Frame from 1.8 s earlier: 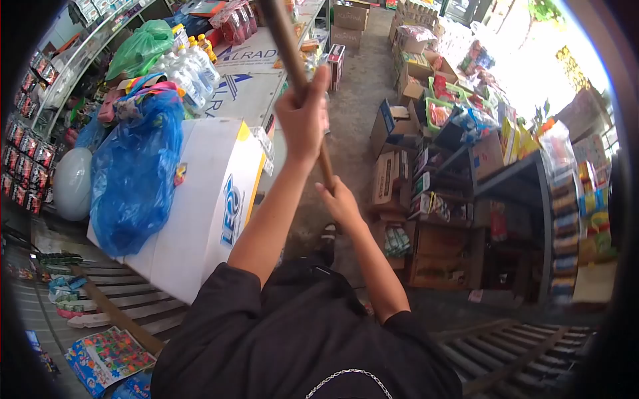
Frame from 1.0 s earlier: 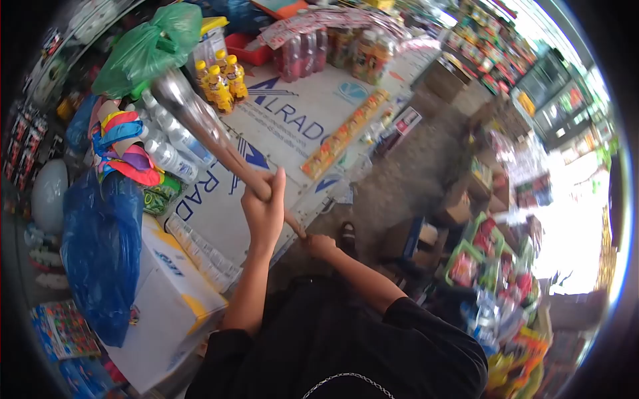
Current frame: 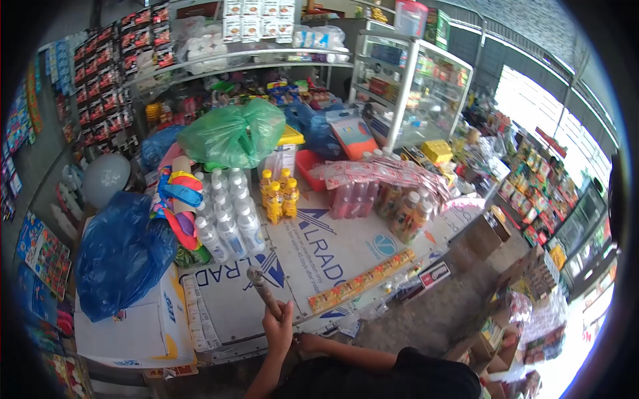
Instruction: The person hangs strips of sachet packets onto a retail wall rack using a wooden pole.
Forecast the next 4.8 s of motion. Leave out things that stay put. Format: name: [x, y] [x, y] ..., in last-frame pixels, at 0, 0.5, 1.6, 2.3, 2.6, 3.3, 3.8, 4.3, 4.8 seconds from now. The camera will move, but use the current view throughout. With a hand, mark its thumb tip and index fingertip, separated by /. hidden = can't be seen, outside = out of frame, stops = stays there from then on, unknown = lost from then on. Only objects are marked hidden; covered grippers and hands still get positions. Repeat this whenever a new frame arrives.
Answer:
wooden pole: [274, 307] [272, 314] [274, 323] stops
bundle of pink sachet strips: [381, 174] [381, 174] [381, 174] [381, 174] [384, 168] [383, 162] [410, 113] [424, 133] [350, 163]
left hand: [290, 305]/[285, 311] [289, 319]/[259, 304] [291, 322]/[268, 332] [369, 269]/[365, 265] [385, 269]/[383, 265] [388, 257]/[385, 254] [383, 255]/[381, 253] [382, 243]/[378, 240] [377, 178]/[350, 175]
right hand: [288, 346]/[289, 338] [298, 348]/[302, 334] [367, 286]/[358, 277] [389, 194]/[393, 173] [386, 182]/[388, 165] [385, 167]/[380, 155] [411, 110]/[414, 103] [426, 84]/[433, 87] [363, 160]/[362, 143]

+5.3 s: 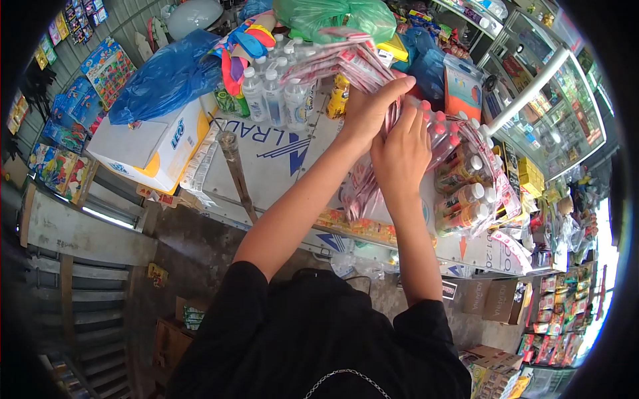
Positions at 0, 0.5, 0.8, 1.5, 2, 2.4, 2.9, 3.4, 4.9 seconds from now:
bundle of pink sachet strips: [384, 90] [374, 80] [381, 86] [387, 98] [403, 110] [421, 121] [452, 163] [481, 195] [478, 277]
left hand: [406, 79]/[401, 73] [401, 100]/[392, 92] [417, 106]/[407, 107] [422, 117]/[411, 115] [429, 138]/[424, 117] [445, 150]/[438, 126] [444, 189]/[456, 165] [467, 227]/[487, 191] [443, 329]/[467, 300]
right hand: [381, 125]/[404, 100] [444, 121]/[442, 95] [539, 365]/[496, 396] outside [335, 293]/[321, 275] [414, 244]/[420, 222] [447, 209]/[499, 155] [473, 230]/[532, 175] [524, 383]/[585, 312]

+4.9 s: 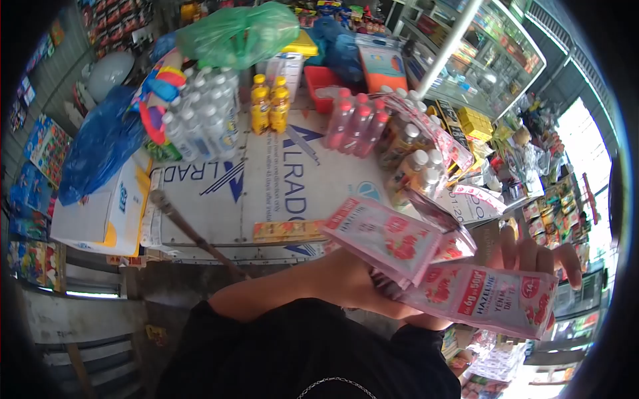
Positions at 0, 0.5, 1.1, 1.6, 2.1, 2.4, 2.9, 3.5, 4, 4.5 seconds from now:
bundle of pink sachet strips: [419, 261] [131, 329] [65, 261] [59, 251] [62, 246] [72, 239] [71, 228] [72, 217] [74, 206] [79, 213]
left hand: [408, 315]/[425, 279] [104, 345]/[120, 325] [62, 285]/[71, 266] [62, 281]/[67, 268] [62, 272]/[73, 255] [67, 263]/[82, 249] [72, 253]/[80, 248] [88, 243]/[92, 238] [77, 228]/[80, 226] [83, 238]/[85, 236]

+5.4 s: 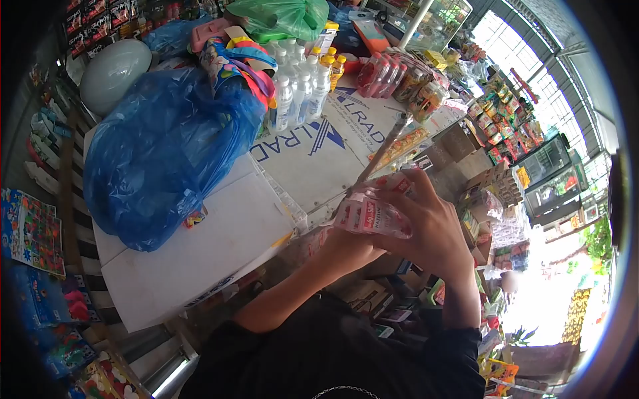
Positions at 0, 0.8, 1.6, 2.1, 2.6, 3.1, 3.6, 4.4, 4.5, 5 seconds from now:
bundle of pink sachet strips: [374, 211] [377, 207] [393, 221] [384, 216] [373, 211] [349, 212] [395, 219] [398, 213] [399, 212] [364, 205]
left hand: [398, 239]/[404, 202] [395, 247]/[387, 206] [395, 252]/[394, 213] [393, 243]/[391, 213] [390, 234]/[390, 204] [352, 197]/[355, 200] [404, 231]/[408, 227] [409, 217]/[420, 206] [405, 214]/[420, 202] [364, 188]/[384, 170]
right hand: [379, 236]/[387, 197] [494, 214]/[473, 173] [500, 233]/[471, 185] [458, 201]/[452, 167] [411, 215]/[427, 185] [455, 204]/[459, 182] [428, 195]/[452, 191] [429, 200]/[449, 203] [426, 202]/[446, 205] [480, 211]/[461, 199]

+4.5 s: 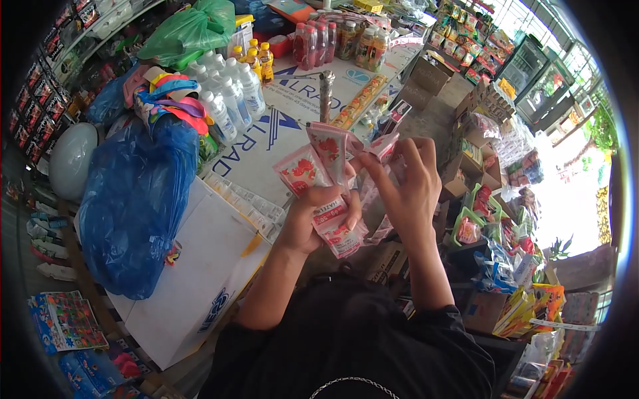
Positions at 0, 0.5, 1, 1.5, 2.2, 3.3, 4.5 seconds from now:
bundle of pink sachet strips: [332, 185] [291, 193] [279, 217] [341, 205] [345, 189] [340, 197] [339, 209]
left hand: [329, 188]/[349, 166] [270, 180]/[290, 150] [236, 199]/[258, 164] [309, 200]/[336, 167] [333, 187]/[354, 153] [348, 209]/[367, 193] [339, 243]/[343, 228]
right hand: [364, 160]/[395, 153] [446, 144]/[420, 138] [437, 146]/[420, 131] [438, 154]/[411, 127] [401, 172]/[406, 161] [393, 180]/[370, 193] [363, 188]/[367, 174]

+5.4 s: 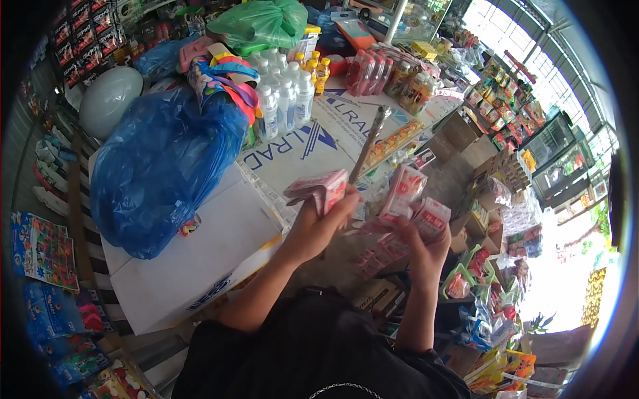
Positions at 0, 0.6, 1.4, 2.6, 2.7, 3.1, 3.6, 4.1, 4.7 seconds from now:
bundle of pink sachet strips: [334, 194] [373, 196] [397, 191] [392, 202] [391, 202] [381, 204] [383, 214] [378, 218] [383, 222]
left hand: [351, 197]/[356, 202] [385, 206]/[381, 190] [396, 198]/[396, 184] [399, 220]/[398, 201] [396, 221]/[396, 200] [388, 223]/[386, 202] [385, 230]/[386, 210] [383, 236]/[382, 217] [385, 240]/[386, 222]
right hand: [404, 221]/[415, 207] [393, 229]/[400, 212] [465, 205]/[448, 192] [448, 205]/[433, 193] [444, 205]/[430, 195] [430, 208]/[418, 197] [426, 211]/[415, 201] [407, 220]/[411, 209] [411, 221]/[414, 210]

